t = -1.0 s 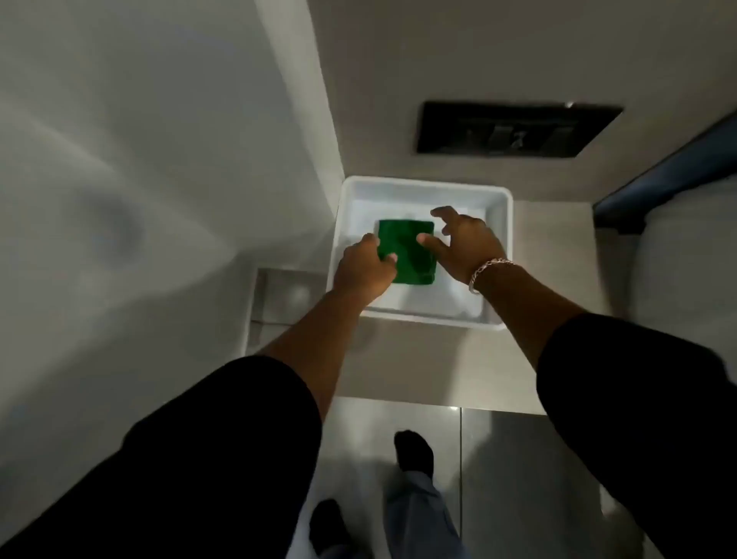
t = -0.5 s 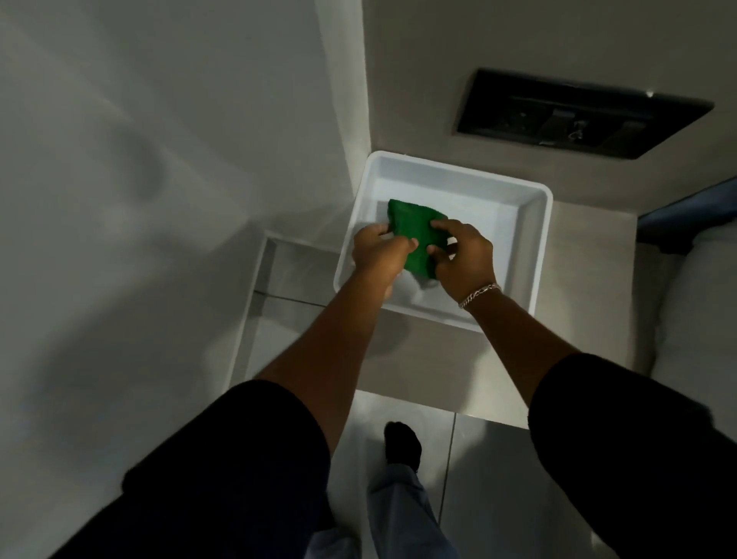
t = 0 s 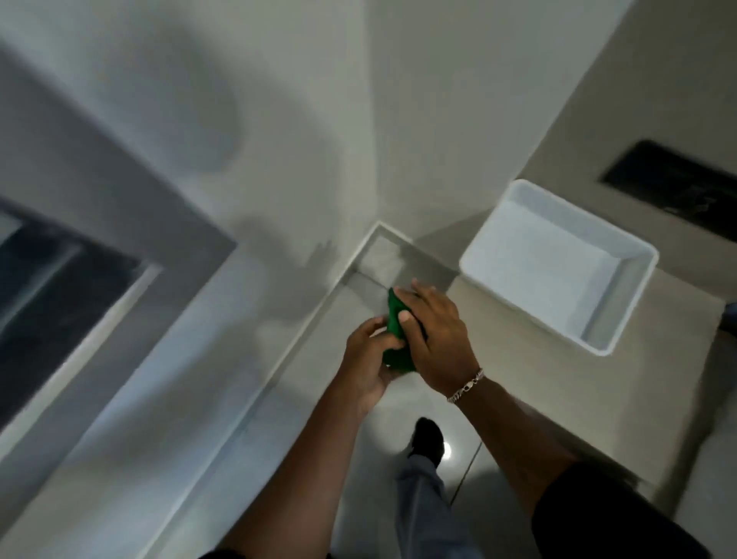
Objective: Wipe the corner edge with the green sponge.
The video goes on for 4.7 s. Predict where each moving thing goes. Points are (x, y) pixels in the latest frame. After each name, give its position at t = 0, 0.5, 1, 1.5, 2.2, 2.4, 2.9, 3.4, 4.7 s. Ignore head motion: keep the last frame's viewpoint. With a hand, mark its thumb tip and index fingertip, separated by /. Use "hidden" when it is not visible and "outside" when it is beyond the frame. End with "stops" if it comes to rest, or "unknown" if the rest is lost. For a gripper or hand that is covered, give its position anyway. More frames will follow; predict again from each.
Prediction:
green sponge: (400, 331) (283, 461) (278, 427) (279, 413) (285, 395) (261, 423) (274, 407) (289, 385) (269, 418)
left hand: (401, 347)/(407, 325) (272, 482)/(271, 457) (245, 482)/(234, 471) (253, 482)/(222, 481) (252, 486)/(219, 483) stops
right hand: (406, 312)/(399, 289) (277, 458)/(270, 441) (275, 418)/(277, 406) (264, 424)/(277, 391) (276, 400)/(288, 378) (250, 432)/(263, 407) (261, 415)/(275, 392) (277, 388)/(290, 367) (260, 427)/(264, 401)

